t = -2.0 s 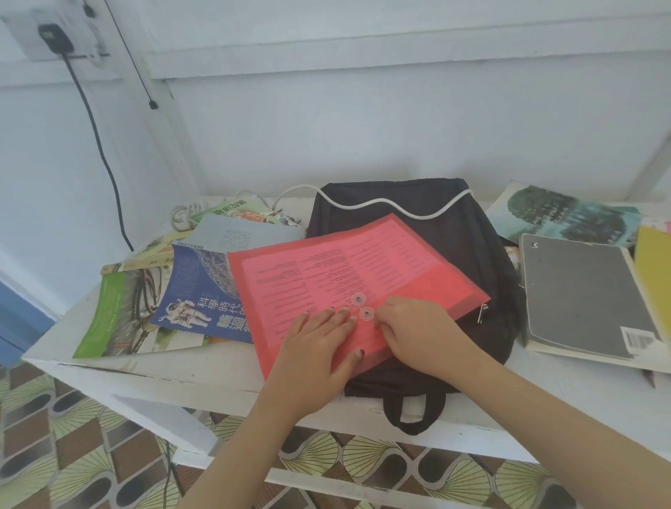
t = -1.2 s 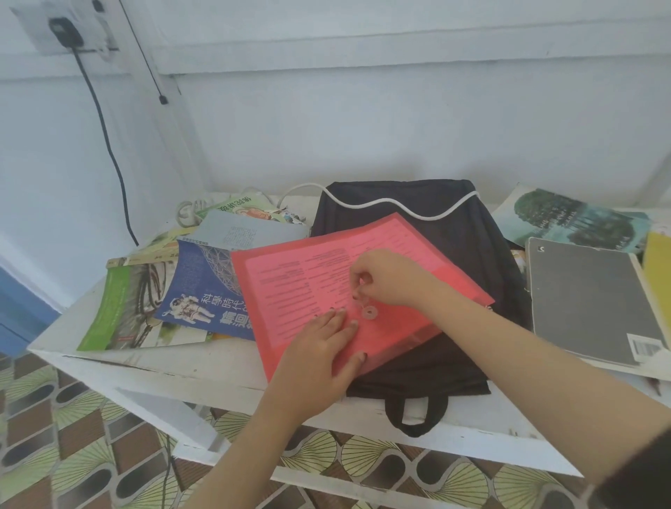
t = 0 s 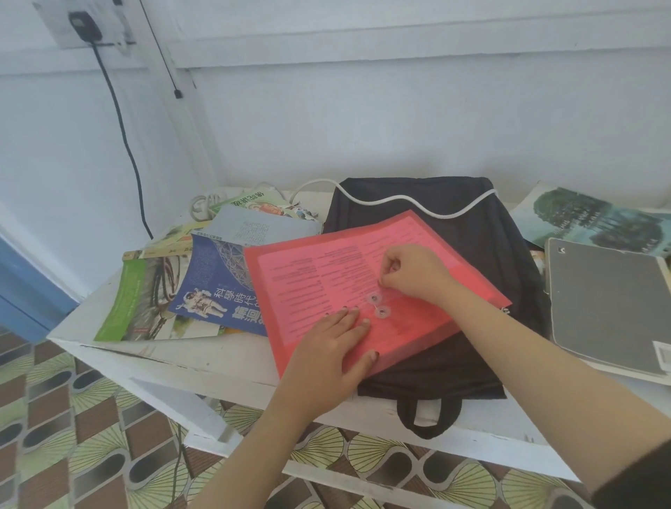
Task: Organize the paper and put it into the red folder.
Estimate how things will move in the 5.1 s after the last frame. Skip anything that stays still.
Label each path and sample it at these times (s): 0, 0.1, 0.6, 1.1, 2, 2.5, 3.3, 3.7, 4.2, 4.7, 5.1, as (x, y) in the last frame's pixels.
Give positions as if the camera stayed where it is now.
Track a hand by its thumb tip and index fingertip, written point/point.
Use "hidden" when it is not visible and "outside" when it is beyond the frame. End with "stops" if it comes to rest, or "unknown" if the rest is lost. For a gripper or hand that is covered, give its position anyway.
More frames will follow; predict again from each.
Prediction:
red plastic folder: (367, 285) (367, 286) (366, 286) (365, 283) (366, 286) (365, 286) (366, 289) (364, 290) (364, 290) (368, 295) (378, 314)
left hand: (377, 351)/(370, 316) (378, 352)/(371, 316) (384, 334)/(380, 296) (383, 335)/(369, 305) (377, 340)/(364, 314) (378, 344)/(361, 312) (376, 343)/(356, 320) (375, 345)/(355, 323) (376, 347)/(356, 325) (388, 381)/(359, 311) (361, 406)/(352, 330)
right hand: (383, 279)/(384, 278) (391, 281)/(393, 280) (362, 280)/(368, 279) (378, 277)/(378, 278) (411, 345)/(408, 345) (369, 315)/(370, 316) (377, 287)/(382, 287) (373, 293)/(381, 299) (362, 291)/(370, 299) (436, 285)/(439, 250) (460, 315)/(431, 280)

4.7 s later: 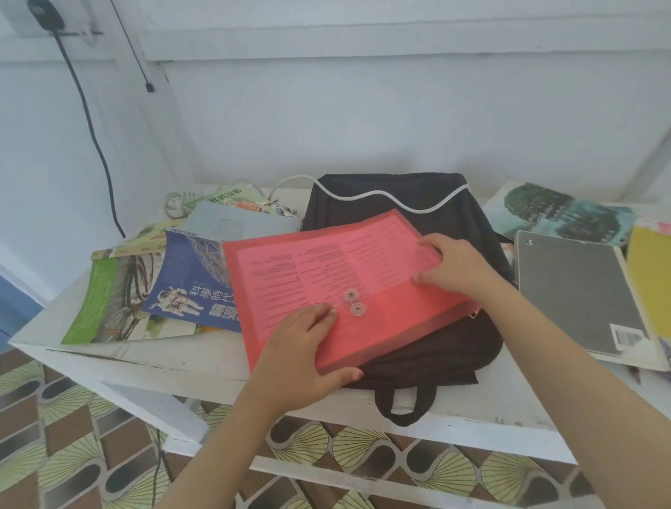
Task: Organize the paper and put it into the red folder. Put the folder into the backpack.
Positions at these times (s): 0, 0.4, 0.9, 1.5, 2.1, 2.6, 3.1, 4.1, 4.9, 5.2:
red plastic folder: (346, 289) (355, 306) (424, 279) (670, 324) (649, 334) (657, 339) (648, 337) (608, 330) (617, 343) (648, 351)
black backpack: (430, 218) (430, 218) (430, 218) (430, 218) (416, 298) (429, 312) (410, 291) (364, 282) (360, 285) (365, 288)
left hand: (364, 371)/(337, 304) (339, 397)/(330, 323) (330, 343)/(318, 284) (382, 372)/(388, 328) (383, 336)/(386, 334) (390, 293)/(411, 274) (383, 319)/(403, 276) (378, 287)/(405, 251) (376, 303)/(414, 248) (369, 299)/(418, 247)
right hand: (412, 277)/(414, 243) (433, 304)/(406, 272) (490, 328)/(483, 286) (626, 375)/outside (588, 392)/(631, 370) (588, 397)/(630, 370) (582, 394)/(625, 365) (559, 389)/(602, 366) (575, 393)/(619, 371) (600, 385)/(639, 332)

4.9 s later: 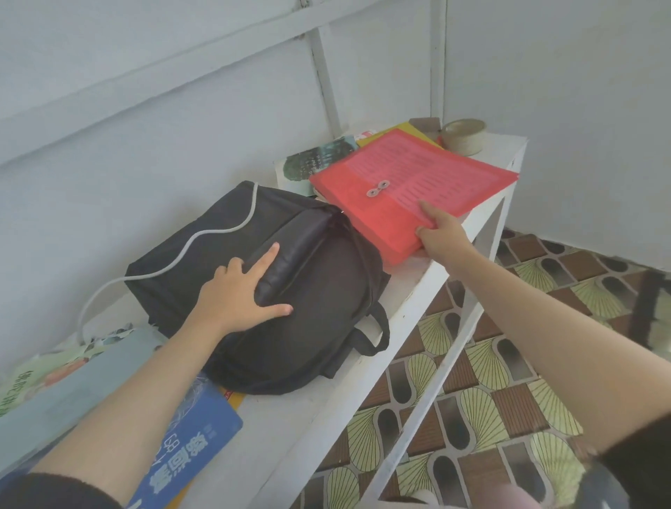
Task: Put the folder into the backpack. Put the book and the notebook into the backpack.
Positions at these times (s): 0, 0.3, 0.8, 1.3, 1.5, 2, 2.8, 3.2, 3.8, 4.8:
red plastic folder: (411, 189) (417, 176) (420, 204) (404, 275) (377, 297) (345, 312) (316, 301) (300, 297) (277, 296) (285, 336)
black backpack: (275, 289) (276, 287) (268, 290) (258, 283) (254, 281) (248, 273) (246, 272) (241, 269) (253, 275) (260, 292)
gray notebook: (410, 195) (410, 195) (410, 195) (410, 195) (410, 195) (410, 195) (410, 195) (410, 195) (410, 195) (385, 170)
left hand: (290, 302)/(275, 241) (282, 306)/(277, 237) (262, 286)/(280, 230) (251, 274)/(271, 216) (250, 273)/(271, 214) (249, 270)/(269, 212) (250, 277)/(272, 218) (249, 271)/(270, 210) (248, 270)/(266, 206) (329, 212)/(303, 203)
right hand: (423, 228)/(424, 202) (428, 207)/(414, 171) (469, 258)/(448, 203) (483, 362)/(450, 305) (469, 387)/(433, 330) (438, 392)/(402, 342) (377, 349)/(378, 285) (343, 331)/(339, 284) (281, 305)/(289, 262) (406, 192)/(415, 176)

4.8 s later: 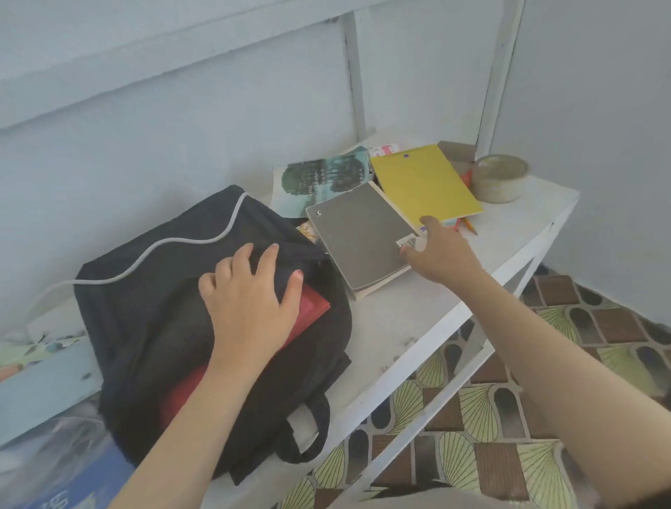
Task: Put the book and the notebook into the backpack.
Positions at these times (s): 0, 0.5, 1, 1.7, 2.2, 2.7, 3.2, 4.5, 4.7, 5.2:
black backpack: (204, 331) (204, 331) (204, 331) (204, 331) (225, 326) (215, 327) (205, 327) (190, 342) (188, 342) (195, 334)
gray notebook: (365, 236) (368, 234) (385, 200) (327, 233) (338, 249) (339, 309) (332, 332) (223, 290) (223, 289) (216, 281)
left hand: (292, 270)/(269, 247) (290, 258)/(272, 251) (303, 181)/(270, 171) (280, 230)/(198, 206) (245, 319)/(233, 274) (210, 274)/(234, 240) (207, 294)/(227, 243) (176, 271)/(198, 219) (174, 273)/(196, 220) (170, 261)/(194, 208)
right hand: (403, 247)/(421, 225) (390, 249)/(395, 207) (433, 208)/(429, 170) (380, 241)/(379, 194) (390, 263)/(393, 224) (396, 318)/(386, 276) (390, 340)/(376, 294) (229, 324)/(214, 295) (222, 307)/(209, 284) (222, 295)/(218, 264)

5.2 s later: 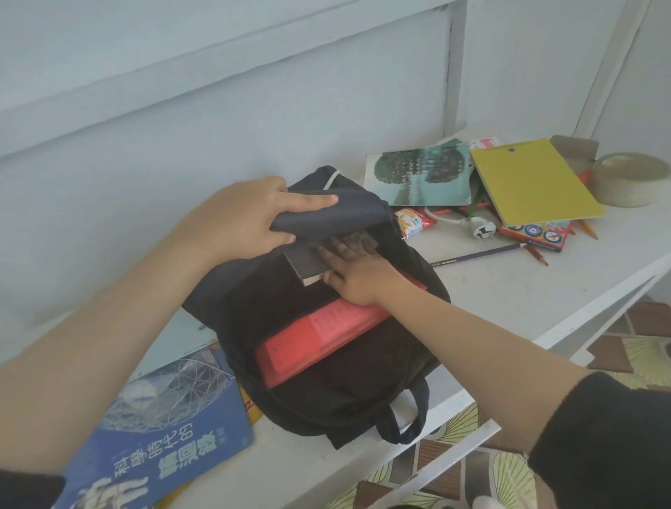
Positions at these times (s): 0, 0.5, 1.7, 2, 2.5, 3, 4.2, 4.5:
black backpack: (309, 302) (326, 301) (326, 301) (326, 301) (326, 301) (326, 301) (308, 301) (300, 305)
gray notebook: (318, 257) hidden hidden hidden hidden hidden hidden (334, 272)
yellow and green tulip-cover book: (535, 183) (535, 183) (539, 191) (542, 157) (546, 153) (504, 237) (447, 335) (415, 331)
left hand: (299, 230)/(335, 180) (375, 264)/(365, 245) (454, 253)/(436, 233) (449, 243)/(446, 218) (463, 178)/(431, 154) (436, 250)/(418, 204) (340, 303)/(356, 242) (313, 257)/(354, 216)
right hand: (324, 271)/(319, 242) (447, 264)/(433, 268) (552, 228)/(510, 195) (581, 191)/(545, 164) (658, 134)/(644, 88) (565, 250)/(551, 216) (513, 344)/(490, 314) (475, 335)/(450, 308)

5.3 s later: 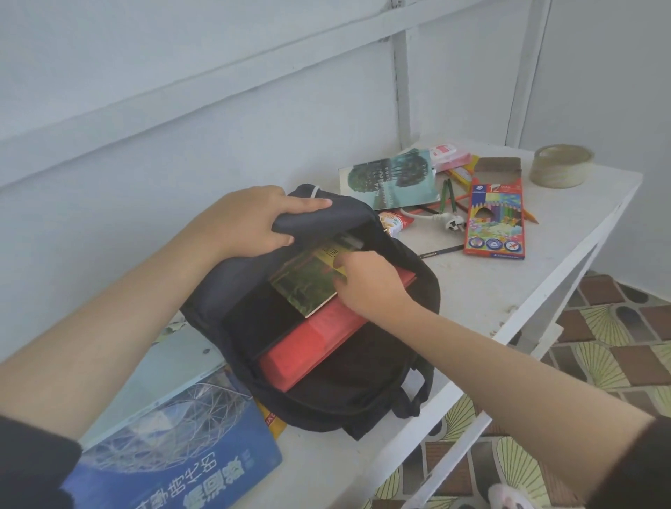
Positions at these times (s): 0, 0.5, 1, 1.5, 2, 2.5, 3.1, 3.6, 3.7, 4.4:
black backpack: (309, 310) (311, 309) (308, 310) (315, 312) (294, 319) (294, 319) (294, 319) (294, 319) (294, 319) (304, 315)
teal book with tree cover: (390, 179) (390, 179) (390, 179) (390, 179) (394, 178) (386, 183) (381, 119) (434, 167) (438, 184) (450, 230)
left hand: (296, 229)/(333, 189) (298, 229)/(331, 186) (300, 227)/(333, 186) (331, 269)/(339, 214) (377, 216)/(367, 203) (386, 214)/(371, 205) (371, 208)/(352, 177) (387, 175)/(347, 141) (385, 176)/(350, 142) (387, 292)/(389, 271)
right hand: (338, 269)/(341, 264) (311, 296)/(304, 265) (304, 282)/(299, 255) (395, 278)/(380, 277) (444, 173)/(429, 161) (425, 171)/(402, 159) (418, 87)/(390, 73) (493, 134)/(472, 108) (497, 161)/(478, 128) (503, 242)/(489, 208)

